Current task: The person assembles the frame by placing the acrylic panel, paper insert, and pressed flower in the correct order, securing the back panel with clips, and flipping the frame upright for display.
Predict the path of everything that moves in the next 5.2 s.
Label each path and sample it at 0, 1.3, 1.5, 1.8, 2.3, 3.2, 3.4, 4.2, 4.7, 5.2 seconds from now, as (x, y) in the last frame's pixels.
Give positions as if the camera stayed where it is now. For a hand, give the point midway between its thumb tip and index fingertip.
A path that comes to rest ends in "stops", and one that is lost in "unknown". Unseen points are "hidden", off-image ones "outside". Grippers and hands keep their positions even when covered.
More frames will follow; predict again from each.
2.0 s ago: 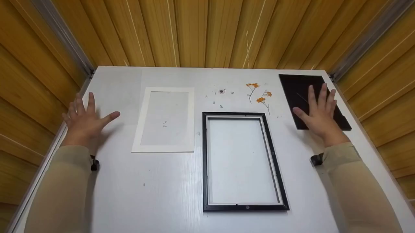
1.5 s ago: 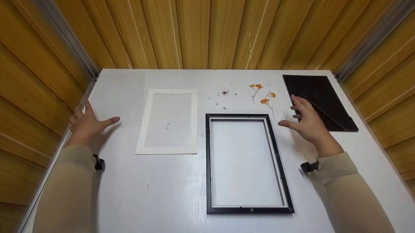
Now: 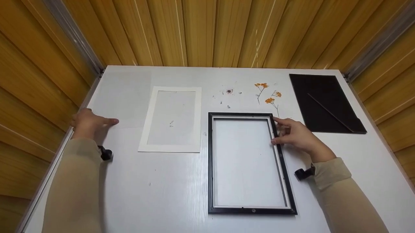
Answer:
clear acrylic panel: (123, 98) (141, 90) (147, 90) (168, 92) (197, 99) (233, 138) (238, 147) (244, 155) (244, 157) (243, 158)
left hand: (106, 119) (109, 102) (115, 100) (137, 100) (171, 113) (202, 145) (210, 155) (221, 174) (226, 177) (220, 173)

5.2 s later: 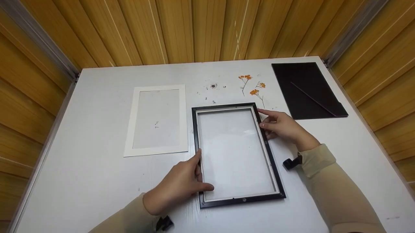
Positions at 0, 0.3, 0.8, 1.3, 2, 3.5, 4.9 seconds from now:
left hand: (210, 170) (209, 171) (207, 165) (156, 129) (139, 138) (132, 134) (128, 122)

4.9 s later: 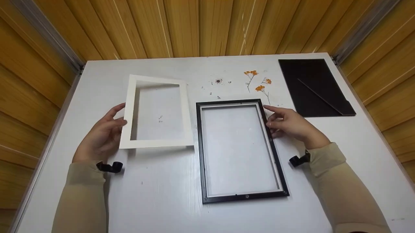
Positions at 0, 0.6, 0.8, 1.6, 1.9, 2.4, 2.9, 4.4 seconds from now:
clear acrylic panel: (237, 149) (231, 147) (226, 144) (213, 140) (211, 140) (216, 141) stops
white paper mat insert: (158, 111) (184, 114) (189, 114) (207, 130) (209, 134) (209, 137) (212, 138) (220, 139)
black picture frame: (237, 149) (231, 147) (226, 144) (214, 140) (212, 141) (212, 141) (211, 142) (220, 141)
left hand: (132, 116) (154, 118) (160, 120) (181, 130) (181, 134) (180, 140) (182, 144) (187, 139)
right hand: (269, 118) (264, 121) (257, 119) (246, 117) (245, 117) (244, 117) (244, 117) (276, 105)

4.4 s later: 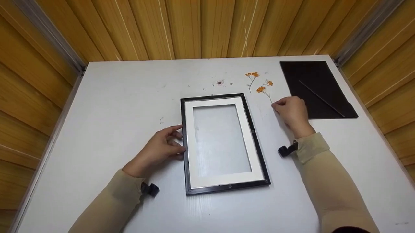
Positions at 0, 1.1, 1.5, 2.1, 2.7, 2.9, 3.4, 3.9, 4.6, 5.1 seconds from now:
pressed orange flower with dense head: (263, 91) (262, 87) (247, 90) (225, 108) (220, 114) (218, 117) stops
right hand: (277, 107) (279, 106) (267, 108) (252, 125) (246, 129) (244, 130) (253, 114) (256, 97) (256, 93) (257, 94)

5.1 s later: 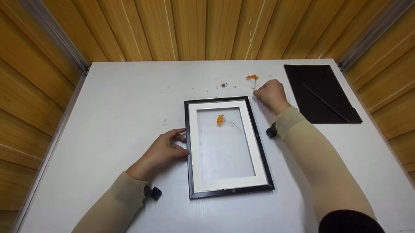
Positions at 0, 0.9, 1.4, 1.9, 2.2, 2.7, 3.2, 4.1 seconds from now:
branched pressed orange flower: (254, 80) (232, 87) (215, 108) (207, 121) stops
right hand: (261, 97) (250, 111) (237, 131) (227, 141) (227, 143) (229, 136) (254, 107) (275, 89)

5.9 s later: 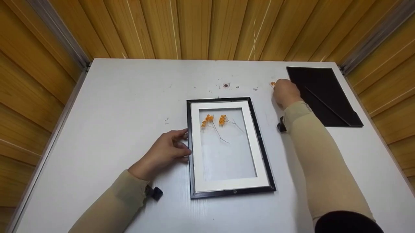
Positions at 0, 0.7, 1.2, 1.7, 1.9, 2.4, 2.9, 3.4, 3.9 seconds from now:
small pressed orange flower: (273, 84) (272, 83) (272, 83) (262, 85) (255, 90) (239, 115) (235, 134) (231, 133) (231, 133)
right hand: (282, 93) (279, 91) (282, 91) (272, 92) (266, 97) (251, 121) (245, 141) (244, 138) (242, 96)

